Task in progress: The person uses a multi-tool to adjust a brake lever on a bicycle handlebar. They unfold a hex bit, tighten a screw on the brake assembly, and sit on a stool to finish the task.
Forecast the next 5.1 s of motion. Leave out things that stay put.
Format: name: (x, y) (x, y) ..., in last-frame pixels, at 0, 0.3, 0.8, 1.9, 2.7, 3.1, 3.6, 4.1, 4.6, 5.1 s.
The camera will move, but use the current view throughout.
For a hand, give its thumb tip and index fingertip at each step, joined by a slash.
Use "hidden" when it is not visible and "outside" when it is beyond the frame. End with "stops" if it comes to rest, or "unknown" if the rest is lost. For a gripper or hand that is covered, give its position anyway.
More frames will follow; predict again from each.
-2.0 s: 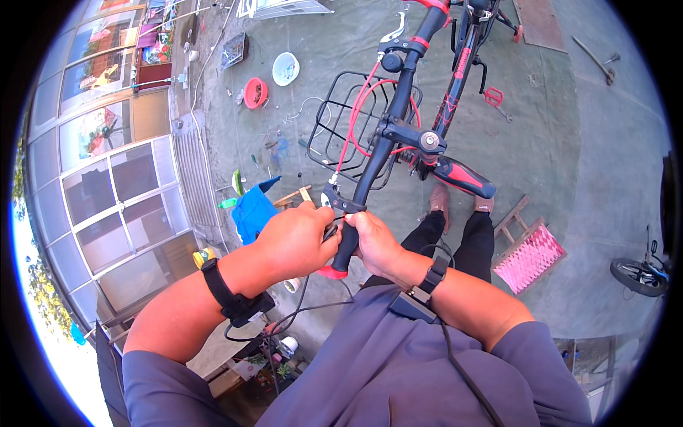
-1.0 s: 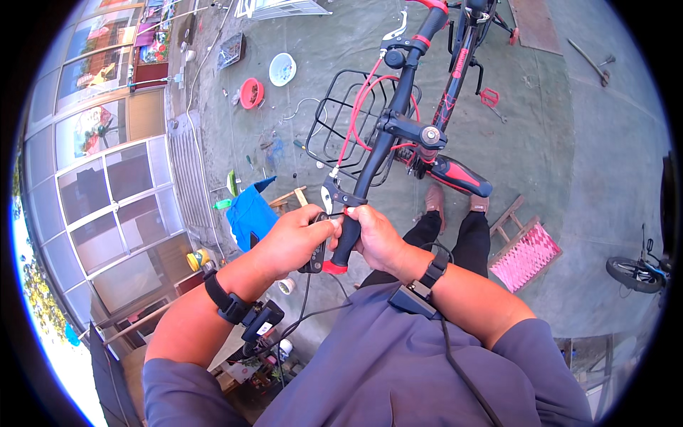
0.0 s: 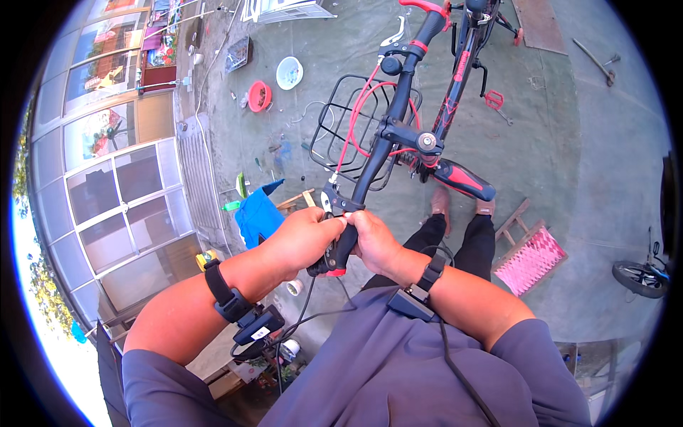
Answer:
black folding multi-tool: (326, 254) (328, 229) (322, 227) (304, 248) (320, 251) (325, 252) (324, 248) (320, 258) (320, 230) (309, 239)
left hand: (342, 222)/(338, 235) (341, 232)/(330, 233) (320, 237)/(321, 219) (325, 226)/(320, 225) (326, 211)/(336, 232) (327, 210)/(335, 234) (332, 208)/(334, 231) (337, 214)/(336, 233) (332, 235)/(320, 223) (335, 231)/(322, 213)

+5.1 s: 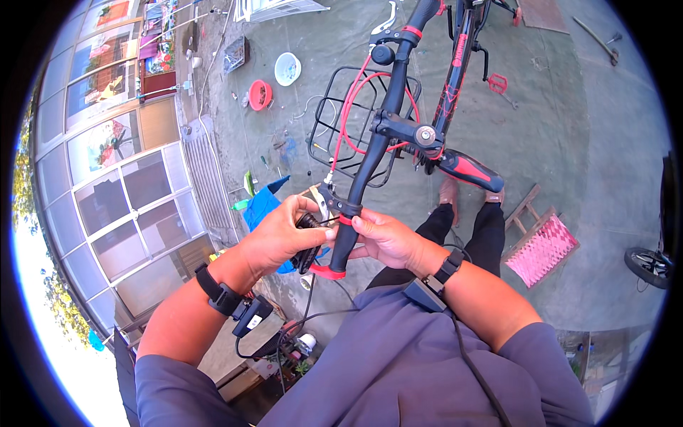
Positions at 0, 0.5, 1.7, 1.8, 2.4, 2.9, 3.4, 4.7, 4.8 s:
black folding multi-tool: (307, 241) (316, 224) (312, 215) (312, 214) (315, 202) (315, 190) (314, 199) (332, 179) (330, 176)
left hand: (333, 233)/(321, 213) (335, 235)/(318, 218) (311, 231)/(314, 204) (308, 229)/(314, 201) (299, 190)/(321, 186) (299, 207)/(300, 160) (316, 175)/(318, 186) (341, 204)/(341, 157) (340, 201)/(333, 158)
right hand: (354, 216)/(334, 215) (355, 216)/(335, 213) (362, 210)/(341, 215) (362, 210)/(342, 215) (357, 209)/(336, 213) (359, 206)/(339, 210) (354, 206)/(334, 210) stops

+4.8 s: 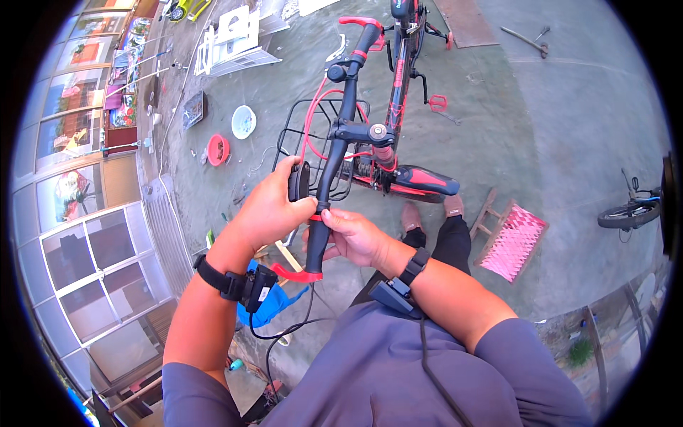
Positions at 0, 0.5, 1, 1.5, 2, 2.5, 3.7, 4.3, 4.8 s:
black folding multi-tool: (299, 183) (303, 176) (311, 183) (316, 189) (313, 175) (262, 194) (297, 277) (301, 291) (429, 179)
left hand: (311, 203)/(300, 167) (310, 192)/(299, 158) (314, 198)/(314, 161) (315, 203)/(324, 164) (319, 189)/(308, 158) (279, 199)/(261, 167) (314, 274)/(288, 252) (313, 281)/(285, 282) (450, 166)/(392, 166)
right hand: (325, 206)/(306, 221) (323, 206)/(305, 219) (323, 205)/(305, 219) (323, 207)/(304, 218) (327, 205)/(309, 215) (326, 205)/(317, 214) (469, 168)/(457, 172) (463, 59)/(453, 71) (469, 180)/(432, 188)

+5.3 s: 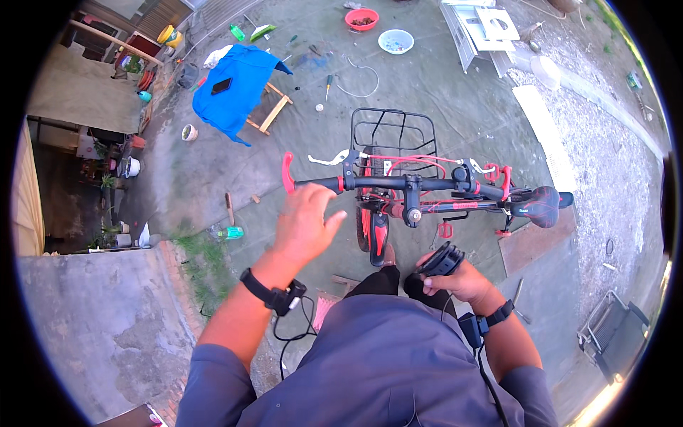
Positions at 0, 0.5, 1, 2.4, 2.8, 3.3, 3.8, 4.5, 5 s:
black folding multi-tool: (442, 262) (453, 252) (466, 249) (458, 214) (396, 183) (410, 181) stops
black and red bicycle with basket: (422, 203) (418, 201) (418, 200) (419, 196) (422, 191) (406, 190) (398, 181) stops
left hand: (344, 219)/(335, 199) (331, 203)/(323, 190) (329, 197)/(324, 188) (318, 195)/(299, 197) (309, 151)/(315, 160) (312, 151)/(318, 161) (312, 156)/(319, 161) (299, 150)/(309, 161) (299, 154)/(310, 167)
right hand: (426, 282)/(418, 265) (440, 273)/(432, 257) (455, 271)/(446, 256) (439, 229)/(437, 212) (387, 192)/(385, 174) (395, 188)/(392, 173) (400, 186)/(395, 170) (392, 189)/(392, 169) (393, 190)/(391, 170)

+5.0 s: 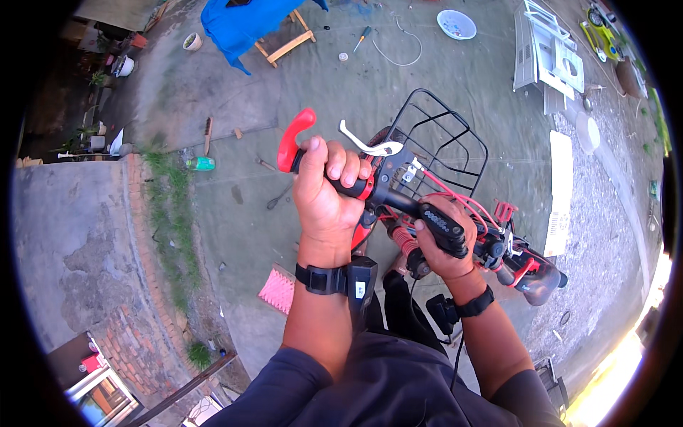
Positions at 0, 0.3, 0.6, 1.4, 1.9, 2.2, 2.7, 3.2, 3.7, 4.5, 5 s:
black folding multi-tool: (443, 228) (443, 226) (438, 222) (429, 220) (428, 219) (429, 218) (431, 217) (433, 216) (433, 218) (462, 231) (469, 305)
left hand: (311, 136)/(320, 163) (307, 139)/(323, 159) (319, 174)/(317, 170) (379, 196)/(340, 175) (378, 190)/(339, 173) (376, 187)/(342, 171) (380, 178)/(375, 144) (380, 172)/(378, 136) (378, 168)/(378, 134) (376, 303)/(373, 288) (405, 338)/(400, 319)
right hand: (417, 226)/(427, 202) (417, 223)/(428, 200) (414, 220)/(427, 197) (407, 219)/(420, 199) (408, 216)/(419, 198) (409, 216)/(419, 198) (409, 215)/(419, 197) (410, 213)/(424, 195) (410, 212)/(424, 195) (440, 235)/(442, 219) (451, 319)/(452, 312)

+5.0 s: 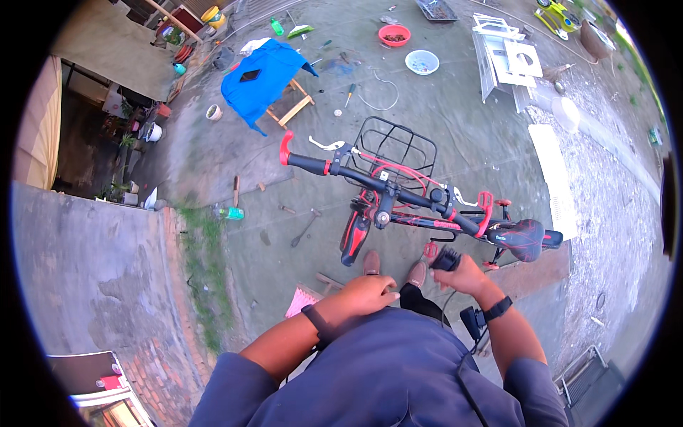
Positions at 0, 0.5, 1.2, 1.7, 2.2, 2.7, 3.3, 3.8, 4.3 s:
black folding multi-tool: (446, 259) (427, 295) (399, 284) (427, 282) (451, 283) (444, 285) (427, 297) (414, 288) (402, 283)
left hand: (396, 296)/(392, 285) (409, 298)/(407, 287) (397, 290)/(400, 275) (427, 279)/(427, 274) (451, 284)/(448, 275) (446, 284)/(441, 274) (431, 290)/(429, 279) (415, 282)/(414, 267) (402, 270)/(401, 263)
right hand: (432, 273)/(434, 271) (419, 312)/(423, 305) (399, 308)/(400, 292) (486, 270)/(483, 256) (469, 288)/(458, 280) (463, 291)/(456, 276) (490, 257)/(490, 244) (480, 216)/(474, 214) (476, 218)/(470, 219)

